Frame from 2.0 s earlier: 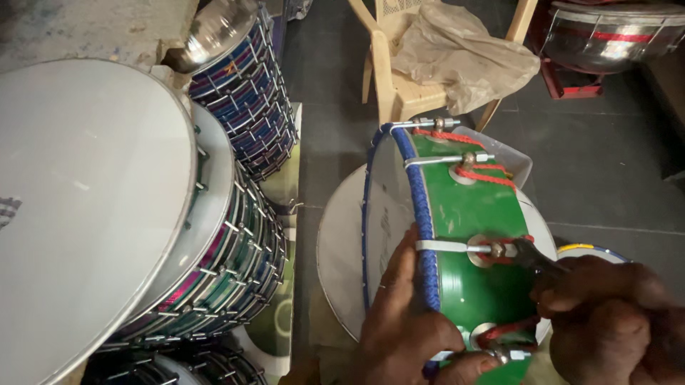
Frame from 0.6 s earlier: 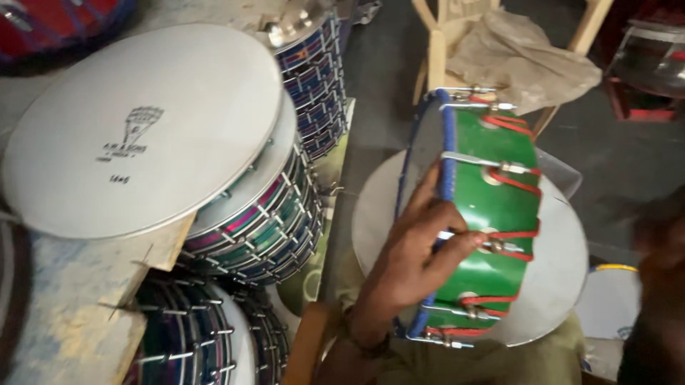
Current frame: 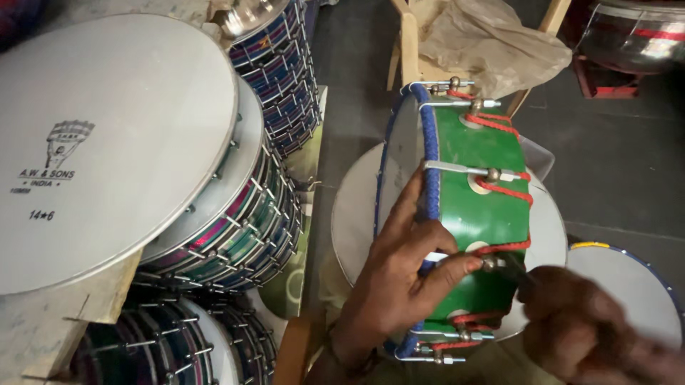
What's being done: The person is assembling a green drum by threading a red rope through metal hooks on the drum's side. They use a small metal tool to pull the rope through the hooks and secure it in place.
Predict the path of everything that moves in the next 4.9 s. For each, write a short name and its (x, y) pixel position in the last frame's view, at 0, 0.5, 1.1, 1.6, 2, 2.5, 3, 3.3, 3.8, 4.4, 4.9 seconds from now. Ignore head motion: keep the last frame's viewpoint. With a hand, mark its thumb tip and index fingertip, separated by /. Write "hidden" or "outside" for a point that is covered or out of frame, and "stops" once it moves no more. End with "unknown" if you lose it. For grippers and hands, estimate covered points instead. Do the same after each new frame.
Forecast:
green drum with blue rim and red rope: (458, 222) (458, 231) (454, 212) (448, 201) (453, 210) (440, 198) (468, 242) (474, 239) (459, 225) (456, 224) (452, 226)
small metal wrench: (541, 291) (579, 207) (545, 301) (519, 272) (514, 207) (586, 228) (663, 264) (644, 281) (560, 274) (577, 183) (583, 253)
left hand: (475, 261)/(448, 258) (477, 255)/(455, 246) (463, 246)/(445, 245) (446, 251)/(439, 244) (443, 253)/(438, 233) (429, 294)/(424, 271) (447, 214)/(450, 201) (458, 220)/(465, 211) (462, 224)/(468, 210) (455, 236)/(469, 212) (448, 230)/(464, 204)
right hand: (576, 288)/(598, 270) (581, 196)/(601, 148) (565, 298)/(600, 269) (545, 270)/(549, 239) (499, 199)/(511, 153) (551, 234)/(613, 183) outside outside (578, 290)/(606, 267) (566, 163)/(586, 125) (605, 278)/(584, 239)

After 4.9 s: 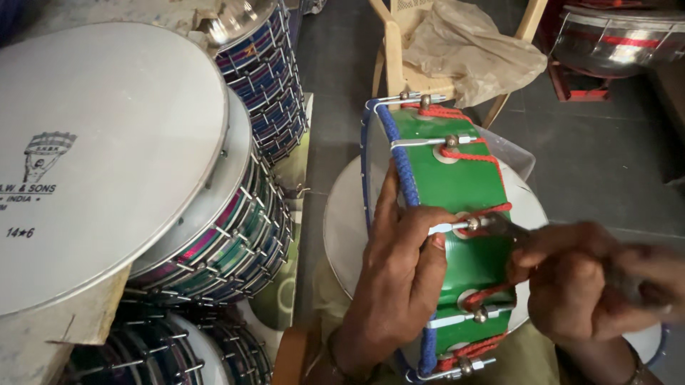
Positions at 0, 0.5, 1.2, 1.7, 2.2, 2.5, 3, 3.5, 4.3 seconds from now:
green drum with blue rim and red rope: (441, 233) (438, 212) (454, 234) (447, 222) (448, 205) (450, 220) (448, 209) (443, 196) (443, 198)
small metal wrench: (567, 257) (550, 253) (612, 216) (556, 300) (534, 263) (517, 213) (529, 264) (516, 228) (518, 251)
left hand: (437, 237)/(452, 212) (435, 236)/(463, 195) (474, 298)/(458, 282) (460, 265)/(446, 258) (446, 265)/(457, 221) (431, 289)/(452, 255) (425, 260)/(431, 206) (424, 268)/(405, 201) (425, 263)/(405, 197)
right hand: (589, 281)/(568, 243) (554, 255)/(574, 229) (613, 214)/(666, 172) (584, 324)/(617, 310) (563, 280)/(552, 252) (518, 181)/(510, 166) (583, 272)/(557, 255) (546, 223)/(558, 207) (538, 268)/(531, 249)

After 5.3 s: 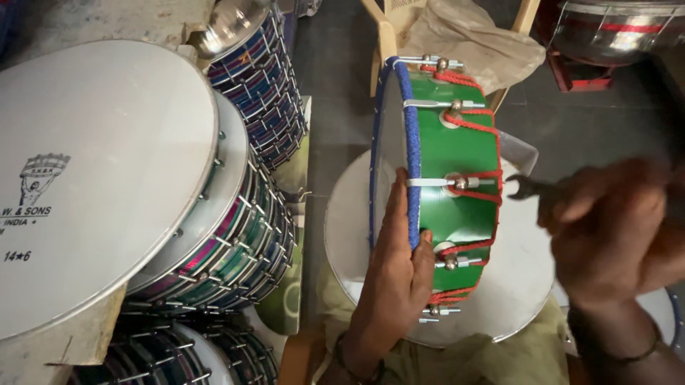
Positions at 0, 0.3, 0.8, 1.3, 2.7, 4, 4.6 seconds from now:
small metal wrench: (562, 192) (498, 217) (524, 220) (529, 155) (563, 187) (517, 215) (494, 131)
right hand: (594, 182)/(616, 150) (509, 229)/(529, 224) (536, 228)/(529, 233) (545, 116)/(546, 99) (601, 167)/(631, 155) (525, 203)/(564, 203) (491, 90)/(486, 75)

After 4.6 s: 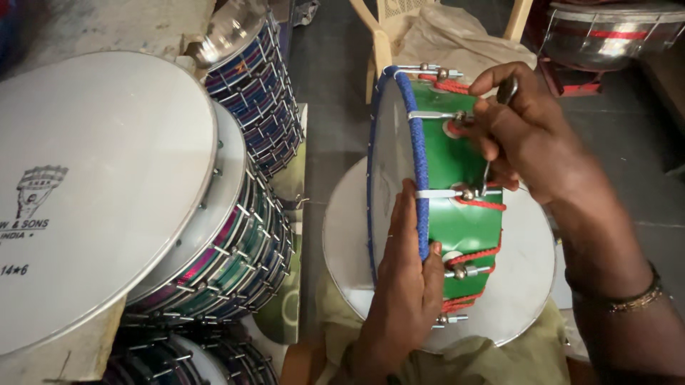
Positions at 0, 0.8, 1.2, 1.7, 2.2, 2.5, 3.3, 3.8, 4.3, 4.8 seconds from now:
green drum with blue rim and red rope: (439, 195) (437, 192) (442, 192) (436, 190) (434, 215) (429, 211) (430, 209) (426, 208) (430, 198) (428, 196)
small metal wrench: (495, 139) (550, 176) (514, 145) (551, 129) (575, 207) (520, 217) (493, 142) (516, 237) (518, 236) (531, 169)
left hand: (435, 248)/(408, 186) (431, 248)/(404, 187) (433, 254)/(402, 194) (408, 258)/(383, 212) (408, 255)/(366, 196) (410, 258)/(370, 197) (417, 259)/(390, 197) (409, 255)/(377, 197) (412, 251)/(383, 192) (418, 259)/(388, 199)
right hand: (490, 99)/(485, 84) (547, 166)/(559, 152) (511, 107)/(506, 92) (574, 96)/(594, 74) (589, 193)/(622, 169) (519, 215)/(562, 203) (478, 115)/(482, 91) (508, 240)/(533, 220) (533, 256)/(555, 231) (520, 145)/(538, 124)

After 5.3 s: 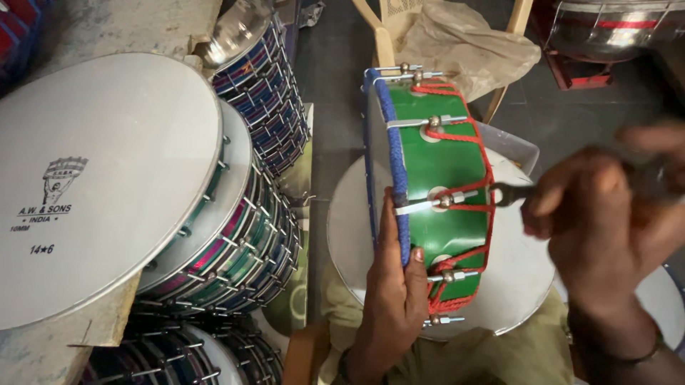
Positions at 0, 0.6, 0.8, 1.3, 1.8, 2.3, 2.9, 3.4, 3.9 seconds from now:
green drum with blue rim and red rope: (431, 192) (434, 188) (437, 190) (429, 179) (444, 179) (452, 209) (433, 210) (438, 206) (439, 210)
small metal wrench: (573, 187) (524, 185) (500, 154) (501, 131) (622, 185) (618, 240) (530, 225) (546, 217) (514, 152)
left hand: (414, 252)/(388, 194) (421, 257)/(396, 197) (426, 262)/(396, 202) (416, 244)/(412, 225) (417, 235)/(413, 228) (436, 212)/(431, 201) (420, 245)/(380, 179) (438, 285)/(404, 210) (441, 280)/(406, 209)
right hand: (598, 167)/(618, 139) (517, 160)/(533, 135) (488, 124)/(490, 101) (524, 109)/(533, 94) (663, 170)/(668, 166) (661, 240)/(662, 227) (547, 232)/(592, 210) (565, 221)/(589, 189) (502, 120)/(500, 97)

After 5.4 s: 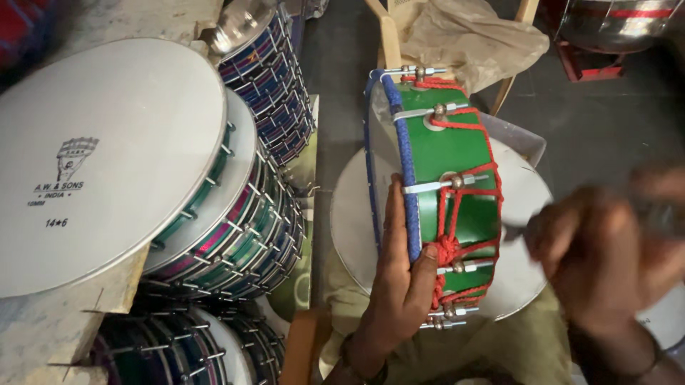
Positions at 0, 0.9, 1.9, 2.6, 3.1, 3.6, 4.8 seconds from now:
green drum with blue rim and red rope: (437, 198) (431, 175) (429, 175) (417, 155) (432, 160) (450, 163) (425, 208)
small metal wrench: (567, 225) (512, 225) (514, 284) (495, 204) (555, 227) (518, 265) (566, 229)
left hand: (430, 246)/(395, 183) (432, 249)/(405, 180) (427, 236)/(398, 179) (429, 271)/(428, 244) (414, 265)/(407, 256) (420, 224)/(415, 216) (412, 240)/(411, 181)
right hand: (618, 203)/(612, 189) (501, 215)/(504, 188) (517, 275)/(534, 261) (497, 199)/(517, 162) (563, 212)/(570, 202) (519, 246)/(517, 250) (668, 241)/(595, 256)

